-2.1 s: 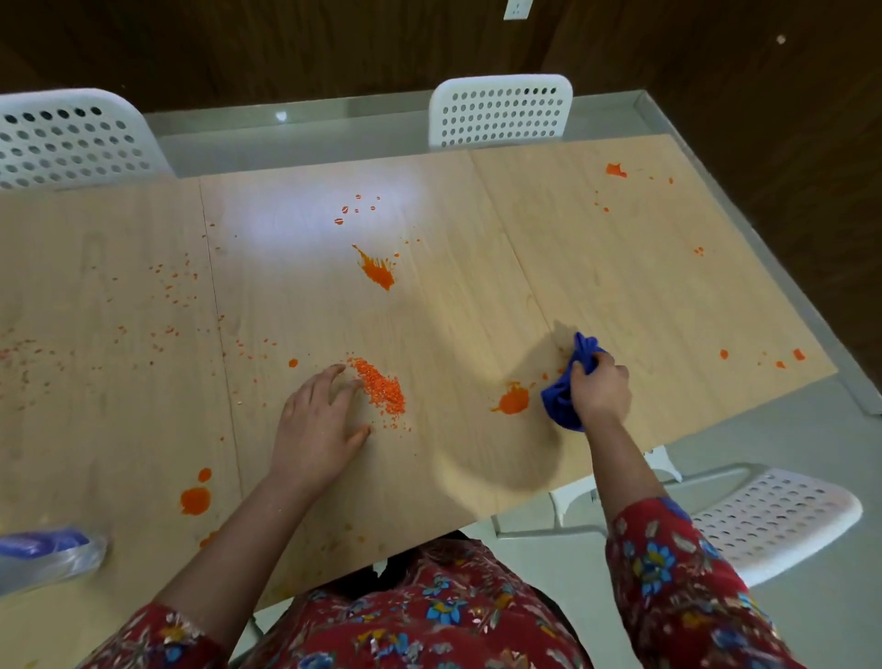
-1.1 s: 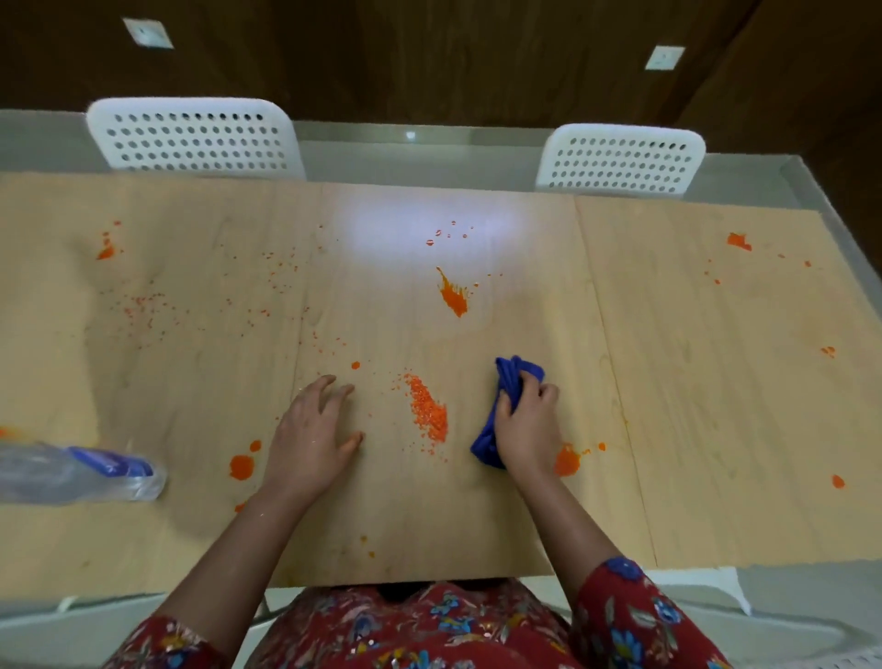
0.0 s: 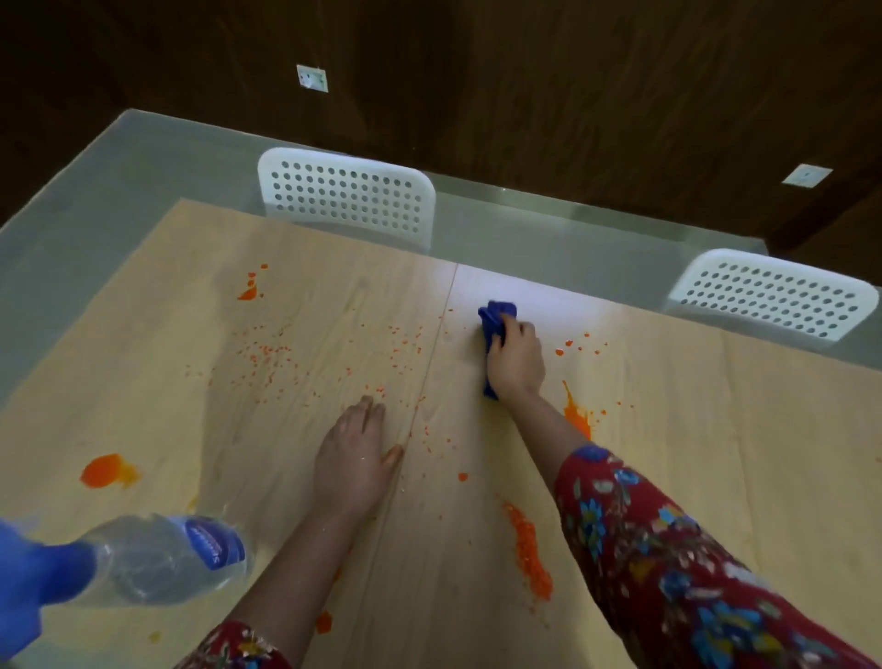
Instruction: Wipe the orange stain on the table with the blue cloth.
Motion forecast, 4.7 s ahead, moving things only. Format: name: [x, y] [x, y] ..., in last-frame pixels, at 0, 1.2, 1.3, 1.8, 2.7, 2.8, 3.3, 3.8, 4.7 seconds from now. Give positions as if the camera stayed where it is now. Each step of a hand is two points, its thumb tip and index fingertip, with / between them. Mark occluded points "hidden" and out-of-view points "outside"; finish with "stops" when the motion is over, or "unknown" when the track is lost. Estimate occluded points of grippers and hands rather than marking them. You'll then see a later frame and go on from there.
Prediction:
blue cloth: [495, 338] [608, 593] [592, 625] [532, 504] outside outside outside [401, 516] [516, 573]
pile of orange grains: [529, 555] [529, 555] [529, 555] [482, 511] [481, 514] [481, 514] [481, 514] [480, 510] [478, 504]
left hand: [400, 438]/[376, 396] [394, 531]/[385, 475] [394, 534]/[383, 477] [394, 533]/[384, 477] [378, 602]/[377, 546] [363, 601]/[365, 550] [339, 594]/[339, 547] [342, 547]/[320, 498] [368, 500]/[346, 447]
right hand: [499, 335]/[504, 319] [606, 569]/[623, 532] [593, 601]/[616, 563] [533, 485]/[544, 448] outside outside outside/[441, 667] [423, 500]/[390, 489] [549, 585]/[508, 583]

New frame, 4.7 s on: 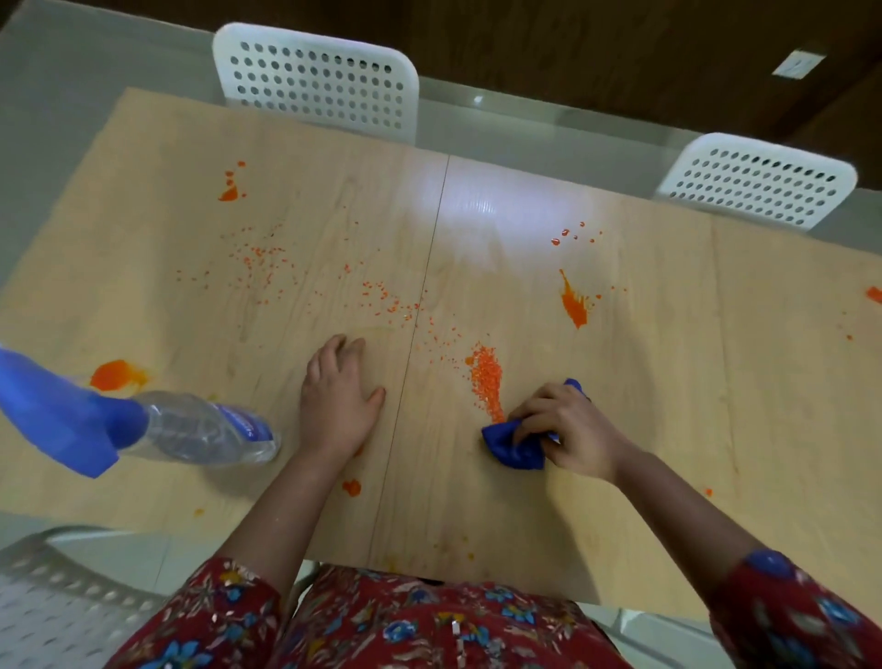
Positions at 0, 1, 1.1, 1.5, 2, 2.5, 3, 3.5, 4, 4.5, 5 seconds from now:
blue cloth: [525, 433] [448, 297] [434, 301] [529, 477] [485, 393] [496, 405] [507, 421] [507, 421] [507, 421] [489, 392] [437, 319]
clear spray bottle with blue nozzle: [149, 425] [149, 425] [149, 425] [149, 425] [149, 425] [149, 425] [149, 425] [384, 342] [665, 315] [651, 335] [651, 335]
pile of orange grains: [487, 381] [418, 318] [413, 314] [415, 327] [415, 327] [415, 327] [415, 327] [415, 327] [415, 327] [415, 327] [403, 318]
left hand: [382, 386]/[355, 340] [378, 356]/[343, 308] [377, 356]/[343, 309] [371, 369]/[350, 331] [366, 387]/[355, 349] [363, 425]/[360, 389] [208, 492]/[211, 468] [276, 418]/[269, 385] [427, 380]/[425, 353] [379, 371]/[375, 346] [304, 347]/[268, 296]
right hand: [553, 443]/[517, 444] [446, 287]/[453, 265] [438, 286]/[438, 261] [524, 459]/[542, 434] [488, 371]/[507, 354] [487, 397]/[494, 364] [220, 481]/[233, 384] [358, 404]/[380, 357] [616, 340]/[646, 336] [453, 422]/[492, 390] [438, 312]/[455, 293]

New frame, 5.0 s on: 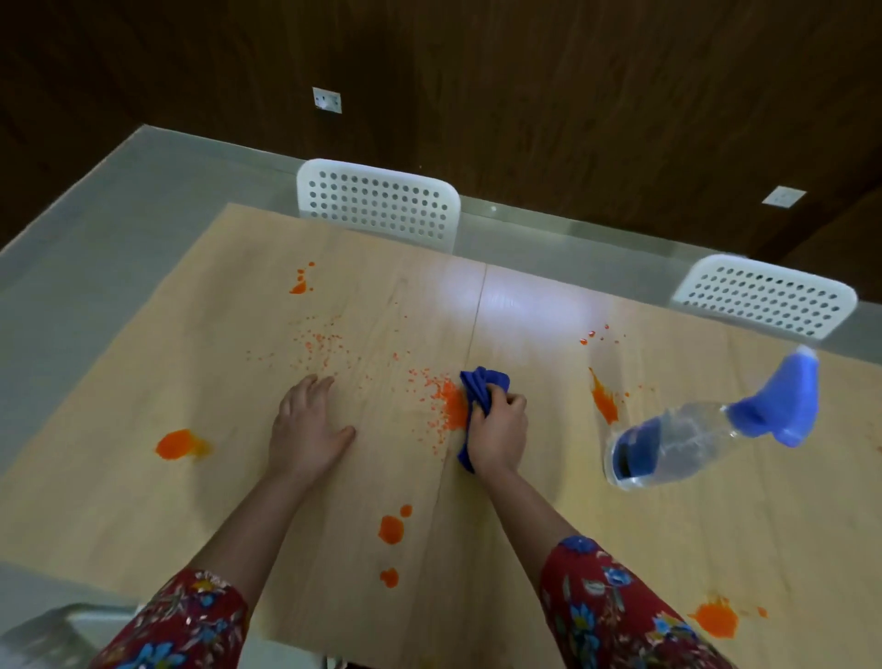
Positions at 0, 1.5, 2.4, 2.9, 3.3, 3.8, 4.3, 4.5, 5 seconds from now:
blue cloth: [480, 407] [323, 297] [449, 373] [382, 380] [411, 353] [413, 422] [315, 482] [289, 465] [261, 408]
pile of orange grains: [451, 404] [405, 401] [405, 401] [368, 385] [334, 372] [334, 372] [334, 372] [334, 372] [334, 364]
left hand: [352, 426]/[325, 377] [343, 394]/[284, 339] [330, 434]/[288, 377] [331, 433]/[287, 376] [331, 433]/[289, 376] [305, 472]/[274, 413] [224, 513]/[188, 474] [210, 514]/[173, 480] [231, 451]/[203, 416]
right hand: [478, 400]/[493, 383] [339, 305]/[324, 291] [452, 355]/[457, 333] [384, 377]/[410, 352] [419, 349]/[431, 331] [423, 396]/[438, 378] [351, 472]/[317, 474] [321, 461]/[291, 462] [283, 415]/[270, 410]

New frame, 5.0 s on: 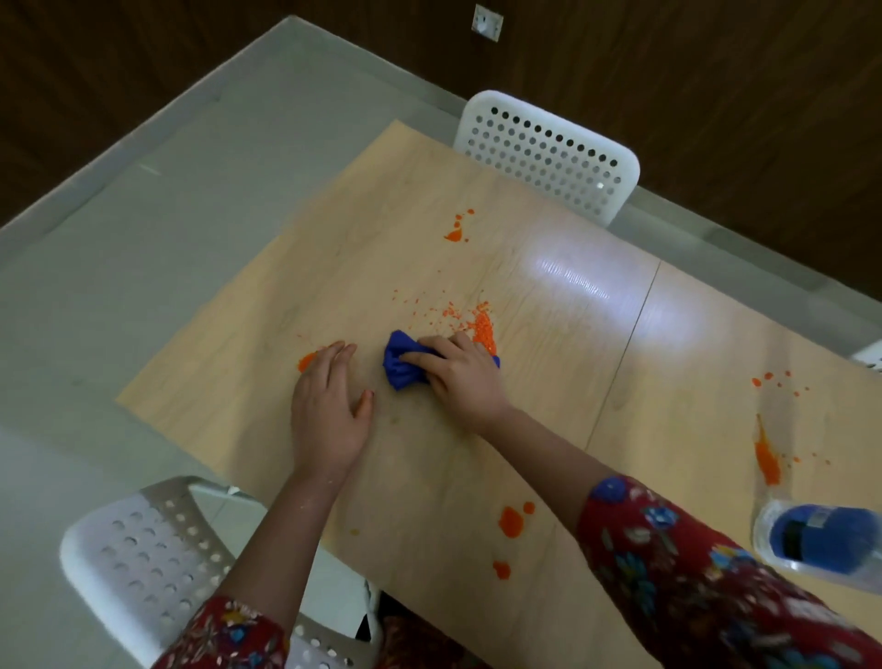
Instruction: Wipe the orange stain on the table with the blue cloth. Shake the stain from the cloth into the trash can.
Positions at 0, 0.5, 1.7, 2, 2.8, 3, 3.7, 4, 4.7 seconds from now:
blue cloth: [416, 360] [529, 291] [427, 289] [474, 346] [363, 523] [221, 612] [30, 313] [145, 292] [260, 294]
black trash can with liner: hidden hidden [243, 302] [243, 302] [243, 302] [243, 302] [243, 302] [243, 302] [273, 305]
pile of orange grains: [482, 330] [480, 337] [405, 301] stops
left hand: [369, 391]/[350, 347] [394, 355]/[365, 304] [398, 356]/[362, 301] [397, 355]/[363, 301] [238, 483]/[255, 461] [79, 572]/[102, 546] outside [75, 238]/[92, 242] [239, 303]/[236, 300]
right hand: [427, 370]/[410, 359] [536, 287]/[533, 264] [425, 287]/[443, 266] [480, 332]/[503, 313] [369, 504]/[357, 483] [220, 585]/[217, 559] [15, 288]/[40, 295] [141, 272]/[151, 288] [261, 282]/[270, 283]

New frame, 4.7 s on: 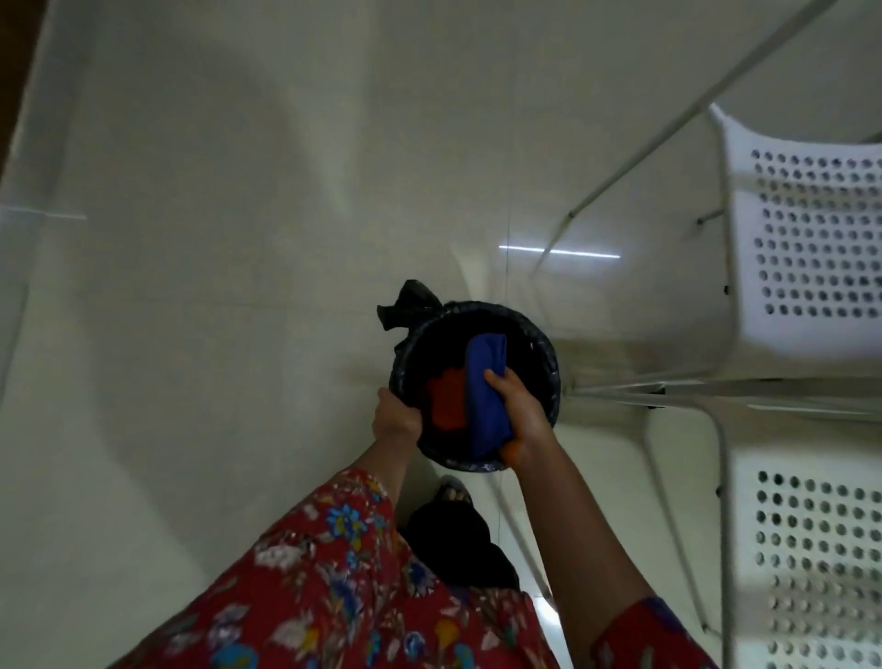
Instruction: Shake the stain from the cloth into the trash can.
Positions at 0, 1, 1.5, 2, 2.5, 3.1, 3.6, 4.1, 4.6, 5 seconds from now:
blue cloth: [487, 395] hidden outside outside outside outside outside outside outside outside
black trash can with liner: [473, 385] outside outside outside outside outside outside outside outside outside
left hand: [415, 406]/[397, 398] [733, 562]/[656, 506] [853, 568]/[799, 513] [850, 582]/[804, 524] [846, 598]/[793, 545] [835, 590]/[780, 529] [850, 606]/[806, 548] [873, 636]/[817, 576] outside/[791, 635] outside/[808, 664]

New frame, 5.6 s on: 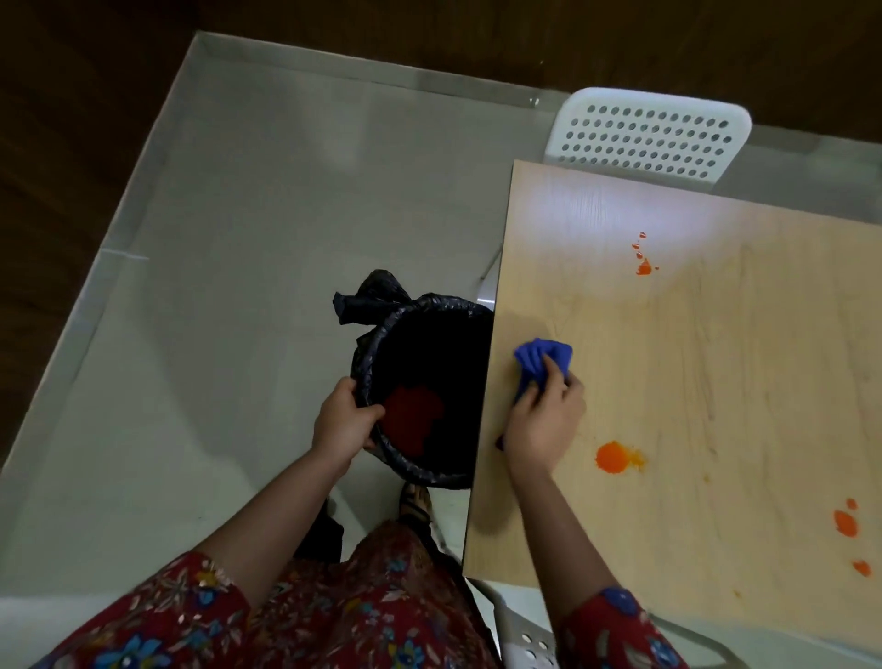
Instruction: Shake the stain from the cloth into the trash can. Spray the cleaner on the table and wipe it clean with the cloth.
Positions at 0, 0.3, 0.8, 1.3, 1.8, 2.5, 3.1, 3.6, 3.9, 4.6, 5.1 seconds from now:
blue cloth: [536, 375] [435, 361] [354, 394] [352, 389] [342, 392] [266, 475] outside outside outside outside outside
black trash can with liner: [429, 390] [409, 391] [340, 389] [349, 390] [337, 382] [337, 382] [337, 382] [337, 382] [337, 382] hidden hidden
left hand: [379, 405]/[371, 391] [352, 408]/[344, 394] [281, 410]/[275, 400] [304, 409]/[300, 404] [328, 384]/[321, 377] [256, 438]/[287, 435] outside outside outside outside outside
right hand: [532, 387]/[545, 361] [443, 370]/[444, 353] [369, 388]/[366, 390] [367, 386]/[374, 385] [356, 390]/[355, 388] [265, 459]/[278, 435] outside outside outside outside outside

